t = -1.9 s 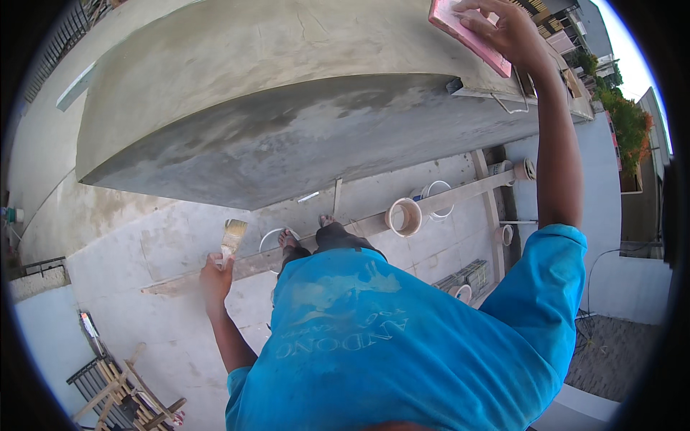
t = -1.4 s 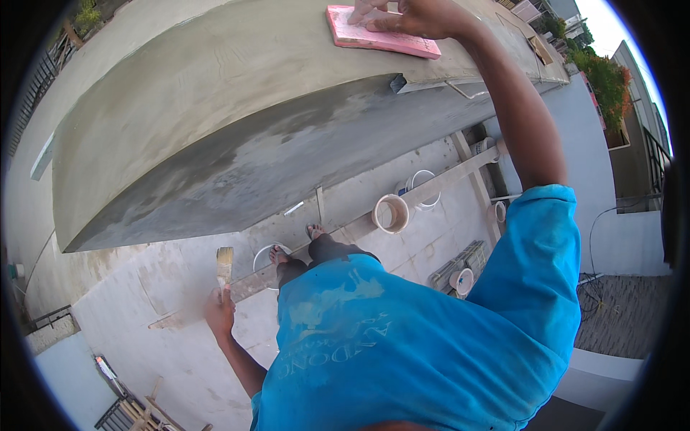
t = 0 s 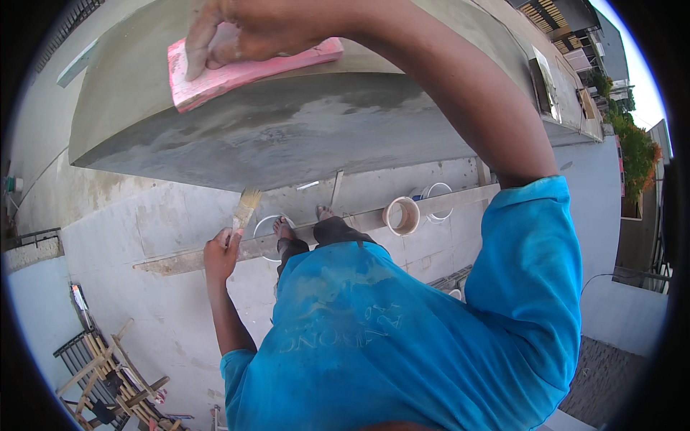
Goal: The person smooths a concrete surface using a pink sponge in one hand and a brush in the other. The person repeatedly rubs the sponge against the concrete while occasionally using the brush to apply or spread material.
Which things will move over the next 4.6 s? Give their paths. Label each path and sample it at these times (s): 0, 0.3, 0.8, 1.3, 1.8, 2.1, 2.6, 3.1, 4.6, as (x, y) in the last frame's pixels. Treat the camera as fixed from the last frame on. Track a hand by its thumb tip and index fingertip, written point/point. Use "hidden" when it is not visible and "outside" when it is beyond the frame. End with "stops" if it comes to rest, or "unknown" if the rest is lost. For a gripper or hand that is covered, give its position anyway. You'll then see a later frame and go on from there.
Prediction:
pink sponge float: (248, 65) outside (576, 130) (576, 138) (588, 135) (360, 187) (128, 167) (131, 147) (108, 148)
paint brush: (244, 213) (242, 211) (279, 194) (285, 203) (286, 204) (284, 224) (245, 254) (236, 254) (198, 250)
left hand: (238, 231)/(235, 244) (238, 225)/(235, 238) (269, 208)/(261, 221) (278, 217)/(269, 231) (284, 220)/(273, 229) (283, 238)/(274, 244) (246, 268)/(245, 277) (237, 269)/(238, 276) (202, 270)/(213, 278)
right hand: (237, 57)/(201, 71) outside (579, 120)/(571, 108) (575, 114)/(565, 104) (612, 123)/(605, 96) (350, 223)/(376, 194) (130, 197)/(118, 182) (132, 169)/(121, 156) (123, 159)/(111, 161)

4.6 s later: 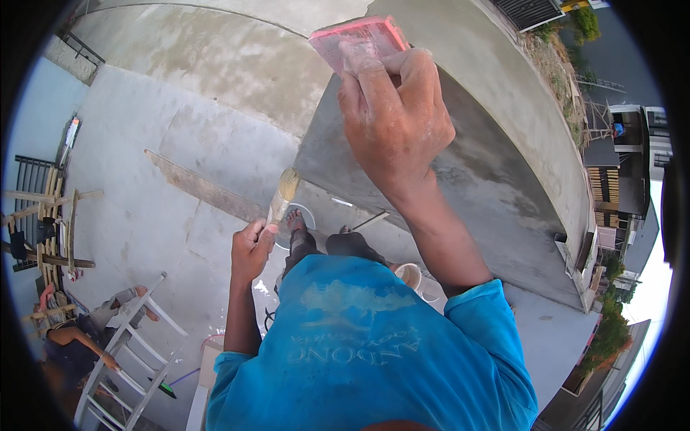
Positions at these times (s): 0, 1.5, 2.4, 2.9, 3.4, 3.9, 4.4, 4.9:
pink sponge float: (361, 52) (512, 67) (430, 48) (510, 97) (609, 281) (587, 292) (586, 304) (584, 320)
paint brush: (280, 201) (261, 194) (255, 188) (243, 181) (282, 171) (332, 185) (346, 188) (352, 194)
left hand: (273, 223)/(272, 236) (259, 217)/(267, 225) (255, 214)/(259, 224) (255, 201)/(249, 202) (282, 193)/(276, 202) (329, 202)/(320, 211) (340, 206)/(329, 214) (349, 215)/(342, 215)
right hand: (358, 75)/(358, 66) (513, 45)/(501, 30) (442, 32)/(411, 16) (510, 79)/(497, 65) (618, 266)/(620, 255) (591, 279)/(591, 269) (593, 293)/(594, 282) (591, 326)/(595, 314)

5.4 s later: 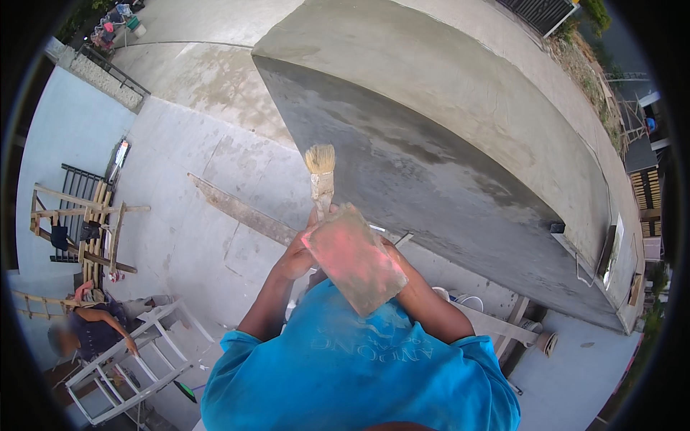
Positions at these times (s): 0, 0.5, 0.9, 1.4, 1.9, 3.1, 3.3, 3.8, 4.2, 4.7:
pink sponge float: (354, 259) (319, 266) (296, 254) (277, 90) (304, 105) (301, 90) (296, 91) (276, 93) (261, 89) (251, 86)
paint brush: (321, 183) (284, 193) (311, 171) (386, 202) (395, 201) (380, 217) (375, 212) (374, 214) (383, 219) (378, 222)
left hand: (327, 246)/(338, 218) (288, 260)/(300, 227) (271, 251)/(286, 211) (286, 102)/(256, 86) (310, 115)/(289, 97) (309, 107)/(285, 82) (310, 108)/(283, 84) (288, 105)/(263, 84) (264, 113)/(257, 88) (257, 98)/(256, 77)
right hand: (348, 240)/(336, 232) (302, 229)/(291, 225) (299, 200)/(296, 189) (365, 220)/(367, 206) (380, 221)/(376, 209) (370, 238)/(366, 224) (364, 232)/(362, 220) (364, 236)/(361, 221) (371, 237)/(369, 223) (372, 240)/(364, 226)

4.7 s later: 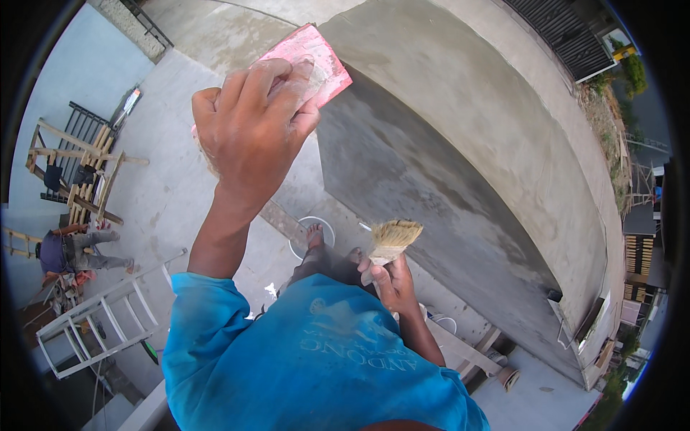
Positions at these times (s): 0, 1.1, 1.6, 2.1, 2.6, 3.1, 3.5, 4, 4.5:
pink sponge float: (293, 81) (359, 137) (354, 170) (376, 274) (350, 254) (416, 198) (359, 49) (439, 63) (431, 39)
paint brush: (386, 249) (400, 257) (415, 259) (337, 196) (332, 170) (342, 225) (277, 176) (258, 170) (257, 168)
left hand: (296, 96)/(303, 73) (361, 137)/(341, 111) (347, 168)/(331, 141) (359, 279)/(374, 221) (320, 251)/(321, 201) (301, 240)/(289, 243) (264, 206)/(255, 190) (250, 195)/(244, 183) (246, 193)/(241, 181)
right hand: (376, 267)/(371, 248) (392, 280)/(383, 263) (403, 284)/(400, 260) (366, 248)/(364, 234) (353, 266)/(341, 222) (411, 234)/(464, 145) (387, 22)/outside (454, 56)/(417, 26) (441, 17)/outside

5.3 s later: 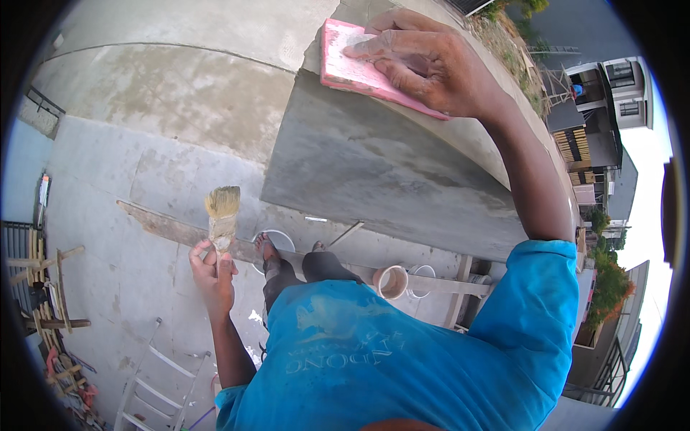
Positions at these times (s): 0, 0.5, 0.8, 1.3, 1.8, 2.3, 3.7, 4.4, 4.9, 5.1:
pink sponge float: (377, 70) (473, 125) (344, 66) (486, 49) (398, 79) (375, 53) (522, 189) (415, 83) (493, 136) (355, 57)
paint brush: (222, 225) (219, 236) (227, 213) (214, 230) (227, 224) (234, 228) (387, 231) (222, 225) (175, 245) (172, 198)
left hand: (224, 255)/(208, 242) (221, 263)/(202, 245) (224, 245)/(203, 222) (217, 255)/(197, 235) (225, 252)/(207, 231) (229, 255)/(215, 235) (350, 248)/(344, 234) (214, 249)/(216, 245) (191, 259)/(196, 265) (190, 220)/(195, 226)
right hand: (388, 62)/(357, 51) (481, 126)/(460, 110) (350, 52)/(318, 39) (492, 3)/outside (393, 73)/(367, 59) (364, 21)/(342, 10) (546, 214)/(539, 124) (415, 58)/(401, 41) (496, 135)/(484, 118) (346, 35)/(320, 25)

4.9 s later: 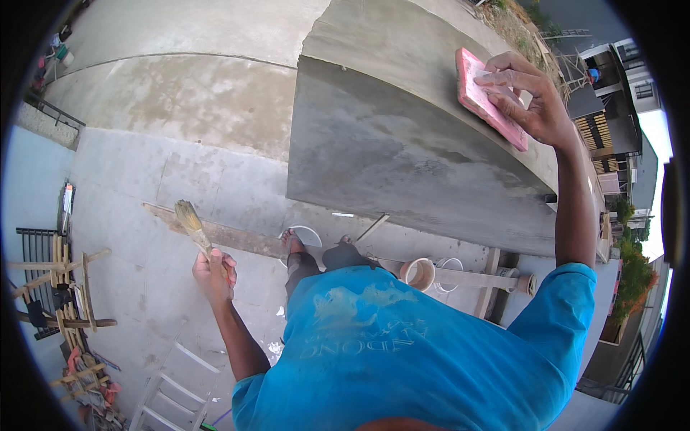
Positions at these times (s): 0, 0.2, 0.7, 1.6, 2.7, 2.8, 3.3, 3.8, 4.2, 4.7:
pink sponge float: (491, 100) (344, 40) (410, 77) (388, 183) (332, 96) (343, 89) (346, 146) (398, 74) (431, 83) (314, 224)
paint brush: (197, 234) (193, 188) (181, 210) (299, 240) (235, 207) (234, 204) (223, 201) (287, 234) (255, 221) (259, 179)
left hand: (213, 247)/(218, 253) (210, 207)/(216, 213) (199, 224)/(206, 232) (309, 252)/(301, 257) (242, 225)/(248, 231) (241, 223)/(246, 228) (232, 221)/(239, 222) (275, 256)/(270, 251) (256, 242)/(251, 245) (253, 234)/(259, 212)
right hand: (494, 99)/(479, 83) (332, 22)/(308, 17) (399, 69)/(376, 63) (393, 207)/(405, 185) (311, 119)/(298, 98) (321, 116)/(304, 96) (334, 161)/(326, 143) (428, 46)/(407, 12) (429, 71)/(415, 54) (337, 225)/(345, 196)

